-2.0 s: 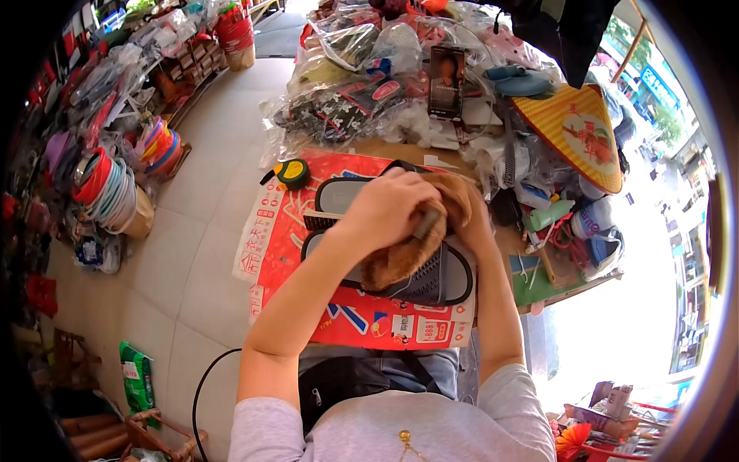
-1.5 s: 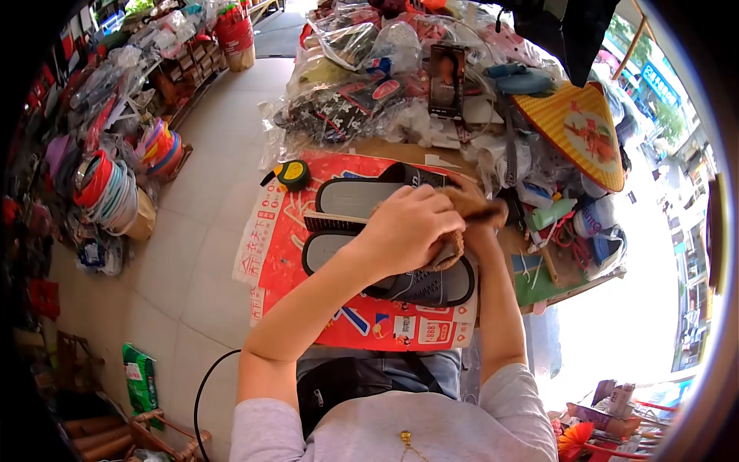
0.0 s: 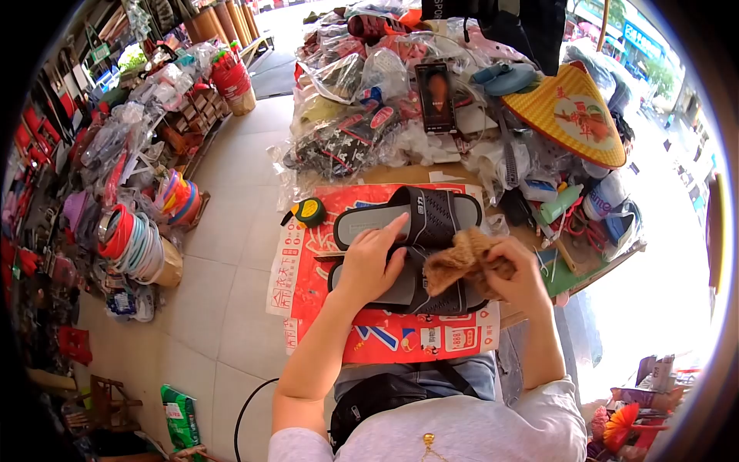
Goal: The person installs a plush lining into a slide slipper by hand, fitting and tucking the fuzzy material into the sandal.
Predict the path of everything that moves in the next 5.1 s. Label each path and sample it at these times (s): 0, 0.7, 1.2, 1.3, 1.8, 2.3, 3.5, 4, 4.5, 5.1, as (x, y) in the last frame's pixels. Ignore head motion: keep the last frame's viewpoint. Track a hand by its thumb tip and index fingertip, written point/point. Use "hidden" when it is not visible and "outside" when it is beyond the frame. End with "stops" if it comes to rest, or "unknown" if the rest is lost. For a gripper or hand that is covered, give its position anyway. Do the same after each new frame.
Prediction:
brown plush lining: (462, 261) (473, 280) (444, 284) (451, 284) (510, 258) (428, 248) (476, 223) (510, 204) (500, 194) (484, 187)
left hand: (403, 254)/(401, 215) (398, 260)/(400, 239) (397, 261)/(400, 239) (397, 262)/(401, 240) (398, 262)/(400, 239) (395, 262)/(399, 237) (414, 261)/(416, 243) stops
right hand: (485, 275)/(488, 262) (485, 292)/(484, 277) (446, 310)/(449, 277) (459, 315)/(462, 284) (534, 249)/(538, 243) (444, 275)/(448, 257) (474, 239)/(478, 226) (504, 222)/(508, 218) (501, 211)/(503, 203) (485, 212)/(489, 204)

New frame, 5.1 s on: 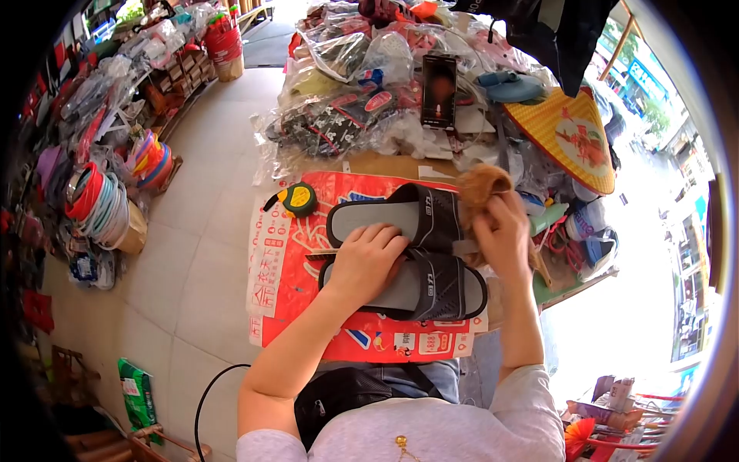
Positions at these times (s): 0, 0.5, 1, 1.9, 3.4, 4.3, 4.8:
brown plush lining: (480, 192) (481, 192) (476, 180) (475, 210) (501, 224) (458, 294) (453, 301)
left hand: (397, 259)/(404, 240) (397, 259)/(403, 240) (396, 259)/(403, 239) (397, 259)/(403, 239) (386, 255)/(394, 240) (373, 253)/(378, 234) (372, 253)/(378, 235)
right hand: (478, 217)/(483, 210) (481, 216)/(484, 209) (482, 200)/(484, 192) (481, 228)/(480, 218) (509, 240)/(511, 231) (455, 316)/(462, 315) (463, 329)/(470, 322)

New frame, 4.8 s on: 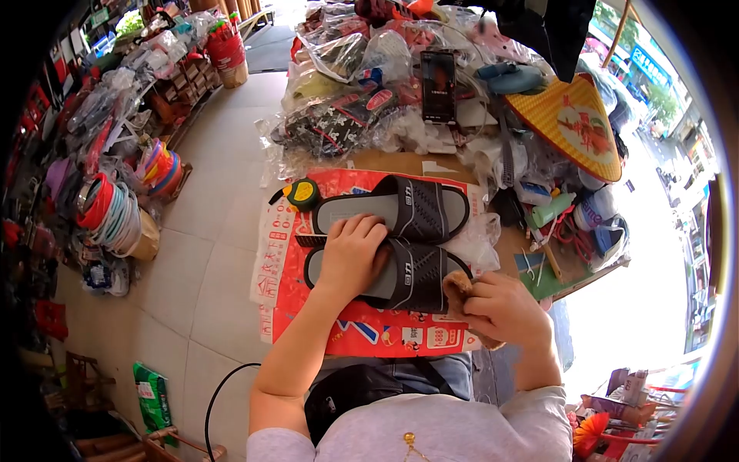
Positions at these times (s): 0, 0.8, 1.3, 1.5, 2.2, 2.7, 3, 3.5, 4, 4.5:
brown plush lining: (458, 293) (413, 271) (411, 291) (448, 302) (416, 296) (480, 287) (426, 292) (441, 287) (436, 280) (480, 273)
right hand: (469, 322)/(476, 314) (431, 301)/(432, 295) (425, 328)/(425, 320) (455, 335)/(457, 329) (412, 320)/(418, 279) (472, 300)/(472, 280) (412, 345)/(404, 306) (439, 324)/(441, 304) (431, 340)/(425, 303) (493, 278)/(497, 265)

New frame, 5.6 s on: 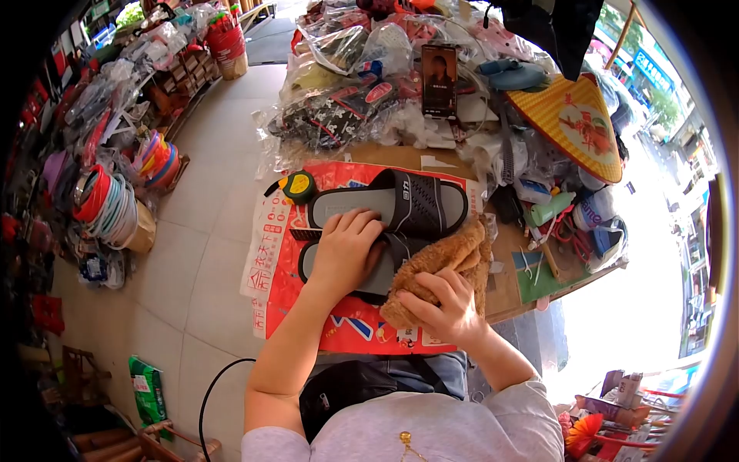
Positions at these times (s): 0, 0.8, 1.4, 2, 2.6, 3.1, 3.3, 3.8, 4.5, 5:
brown plush lining: (441, 266) (478, 278) (489, 272) (473, 259) (486, 257) (487, 276) (473, 268) (461, 226) (483, 252) (488, 244)
right hand: (411, 316)/(397, 294) (452, 327)/(443, 324) (472, 321)/(467, 314) (466, 294)/(451, 286) (476, 298)/(460, 284) (484, 313)/(466, 302) (482, 285)/(468, 263) (464, 222)/(453, 200) (481, 239)/(465, 217) (488, 237)/(477, 213)

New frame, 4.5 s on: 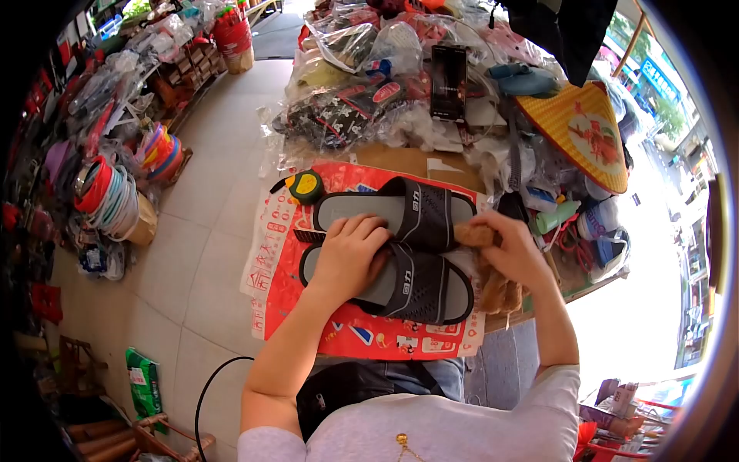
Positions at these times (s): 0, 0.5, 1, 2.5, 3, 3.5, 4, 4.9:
brown plush lining: (487, 260) (492, 253) (485, 240) (429, 222) (426, 235) (439, 258) (432, 254) (422, 258)
right hand: (486, 247)/(471, 224) (493, 245)/(483, 220) (491, 222)/(483, 195) (446, 236)/(433, 212) (437, 254)/(421, 236) (443, 273)/(433, 243) (443, 267)/(433, 244) (429, 271)/(418, 244)

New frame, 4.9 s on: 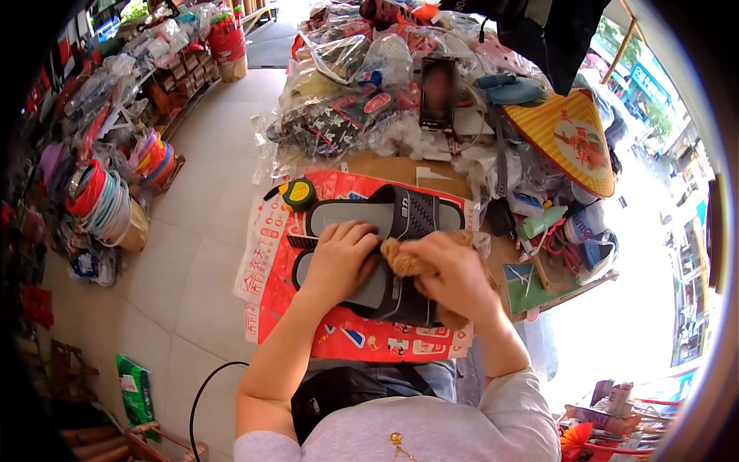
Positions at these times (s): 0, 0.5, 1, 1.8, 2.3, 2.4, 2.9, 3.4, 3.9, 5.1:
brown plush lining: (411, 261) (410, 263) (419, 269) (456, 285) (462, 296) (449, 292) (463, 281) (467, 294) (470, 292) (474, 329)
right hand: (419, 274)/(408, 248) (416, 275)/(405, 250) (429, 280)/(412, 256) (460, 291)/(450, 265) (471, 303)/(460, 280) (456, 293)/(447, 266) (457, 290)/(455, 263) (467, 302)/(466, 276) (469, 299)/(462, 275) (474, 337)/(459, 326)

